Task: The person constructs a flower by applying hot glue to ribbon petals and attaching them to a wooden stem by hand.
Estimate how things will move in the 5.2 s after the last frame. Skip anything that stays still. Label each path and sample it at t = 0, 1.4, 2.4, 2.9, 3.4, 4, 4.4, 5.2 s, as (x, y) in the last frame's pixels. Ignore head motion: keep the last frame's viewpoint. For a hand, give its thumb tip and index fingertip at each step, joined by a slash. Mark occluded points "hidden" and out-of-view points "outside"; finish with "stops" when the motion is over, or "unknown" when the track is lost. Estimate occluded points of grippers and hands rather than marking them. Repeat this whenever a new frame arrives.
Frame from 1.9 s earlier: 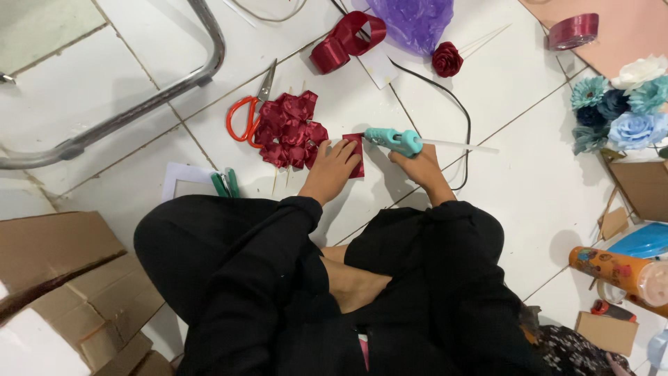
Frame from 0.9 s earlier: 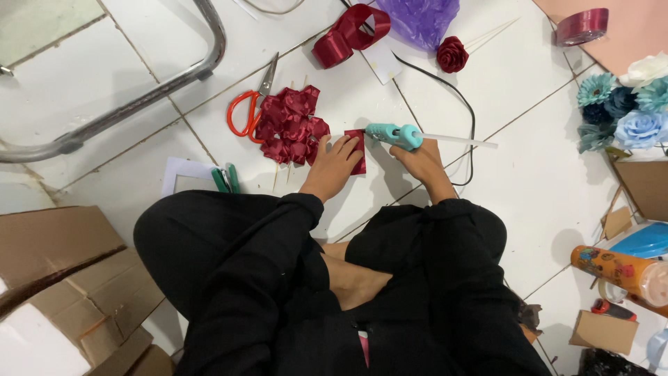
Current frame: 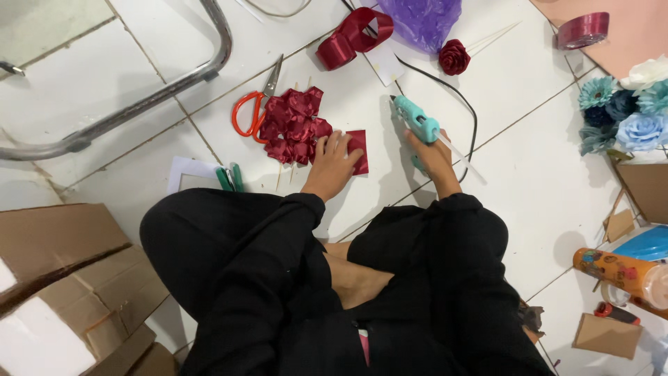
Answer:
teal hot glue gun: (417, 120) (419, 125) (417, 125) (410, 139) (398, 145) (395, 146) (395, 147) (421, 126)
red satin ribbon petal: (357, 151) (355, 155) (357, 154) (346, 126) (345, 126) (345, 126) (346, 126) (362, 143)
right hand: (401, 133)/(421, 134) (364, 146)/(359, 143) (414, 163)/(439, 148) (398, 154)/(403, 149) (393, 161)/(402, 156) (392, 161)/(400, 162) (393, 162)/(398, 160) (386, 168)/(384, 152)

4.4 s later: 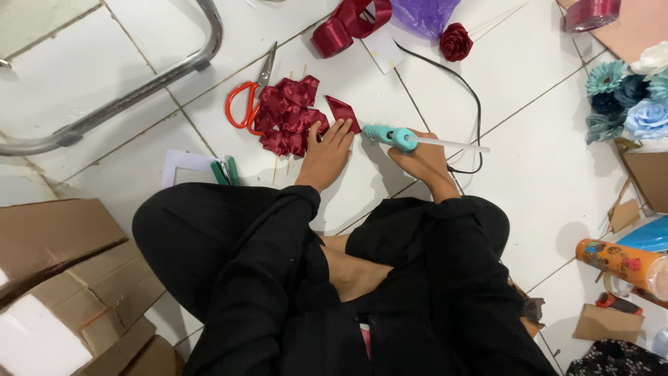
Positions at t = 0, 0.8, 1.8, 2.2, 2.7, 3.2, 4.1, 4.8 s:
teal hot glue gun: (394, 137) (421, 115) (421, 115) (421, 115) (421, 115) (421, 115) (423, 117) (395, 130)
red satin ribbon petal: (343, 115) (360, 133) (363, 136) (363, 135) (364, 133) (361, 147) (356, 138) (355, 137)
left hand: (348, 150)/(352, 136) (353, 152)/(352, 150) (353, 155)/(362, 130) (353, 155)/(361, 141) (356, 155)/(361, 147) (352, 147)/(361, 140) (354, 147)/(354, 129) (349, 140)/(352, 131)
right hand: (391, 153)/(397, 151) (385, 159)/(383, 142) (365, 150)/(370, 148) (363, 148)/(370, 148) (366, 147)/(371, 147) (367, 147)/(371, 144) (408, 143)/(435, 123) (377, 137)/(387, 153)

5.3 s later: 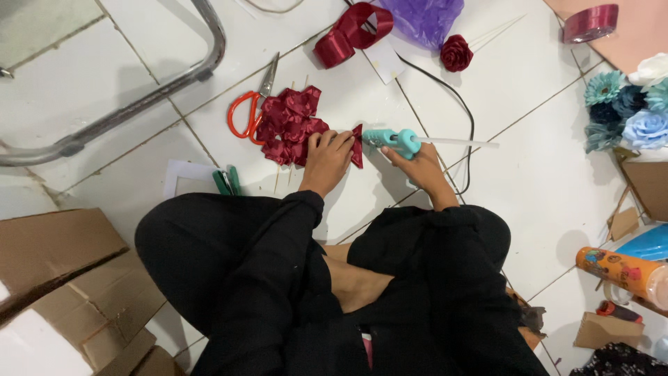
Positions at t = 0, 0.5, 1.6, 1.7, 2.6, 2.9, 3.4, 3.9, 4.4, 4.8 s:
teal hot glue gun: (395, 140) (391, 141) (418, 122) (418, 122) (418, 122) (418, 122) (418, 122) (418, 123) (404, 146) (396, 152)
right hand: (378, 150)/(389, 161) (380, 157)/(396, 155) (411, 171)/(424, 170) (400, 159)/(406, 157) (360, 136)/(363, 135) (360, 142)/(361, 139) (373, 156)/(359, 145) (418, 150)/(441, 137) (391, 160)/(401, 161) (387, 167)/(400, 168)

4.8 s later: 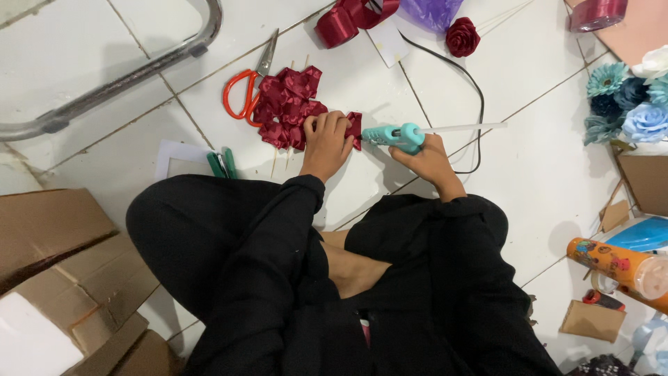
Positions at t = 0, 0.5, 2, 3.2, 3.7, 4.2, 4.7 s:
teal hot glue gun: (397, 137) (395, 136) (416, 112) stops
red satin ribbon petal: (354, 131) (354, 130) (352, 127) (353, 127) (362, 130) (339, 139) (351, 161)
left hand: (350, 136)/(348, 129) (349, 137)/(348, 130) (348, 137)/(347, 130) (350, 136)/(339, 118) (355, 143)/(350, 128) (326, 157)/(324, 140) (342, 178)/(341, 158)
right hand: (387, 152)/(400, 154) (388, 152)/(401, 154) (356, 152)/(358, 145) (356, 138)/(356, 115) (373, 140)/(374, 137) (359, 186)/(357, 183) (360, 187)/(362, 177)

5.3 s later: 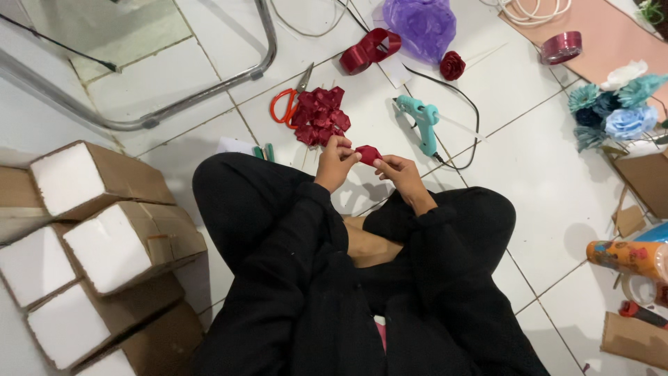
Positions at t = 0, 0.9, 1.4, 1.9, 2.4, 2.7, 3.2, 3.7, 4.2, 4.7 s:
teal hot glue gun: (421, 117) (421, 117) (421, 117) (419, 115) (418, 127) (402, 137) (399, 134) (398, 137) (398, 136) (400, 132)
red satin ribbon petal: (367, 155) (360, 117) stops
red satin ribbon petal: hidden hidden (338, 113) (352, 127) (352, 114) (357, 113) stops
left hand: (360, 155)/(350, 145) (323, 138)/(310, 123) (338, 118)/(330, 96) (350, 129)/(350, 121) (355, 123)/(351, 121) (359, 121)/(352, 114) (356, 118)/(345, 107) (356, 117)/(351, 113) stops
right hand: (373, 161)/(374, 160) (370, 135)/(370, 136) (417, 149)/(424, 155) (407, 125)/(422, 121) (395, 130)/(410, 133) (388, 140)/(396, 146) (385, 136)/(393, 146) (386, 139)/(395, 149) stops

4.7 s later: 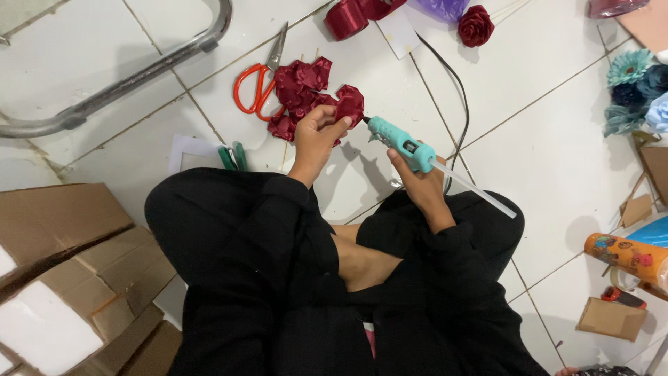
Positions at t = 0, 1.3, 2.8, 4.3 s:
teal hot glue gun: (404, 145) (405, 147) (426, 105) (426, 105)
red satin ribbon petal: (349, 108) (359, 126) (272, 91) (301, 88)
thin wooden skewer: hidden hidden (314, 144) (381, 179)
left hand: (349, 119)/(343, 113) (360, 135)/(358, 128) (269, 100)/(259, 85) (300, 96)/(291, 81)
right hand: (388, 150)/(400, 162) (386, 147)/(396, 163) (286, 155)/(292, 156) (406, 189)/(394, 170)

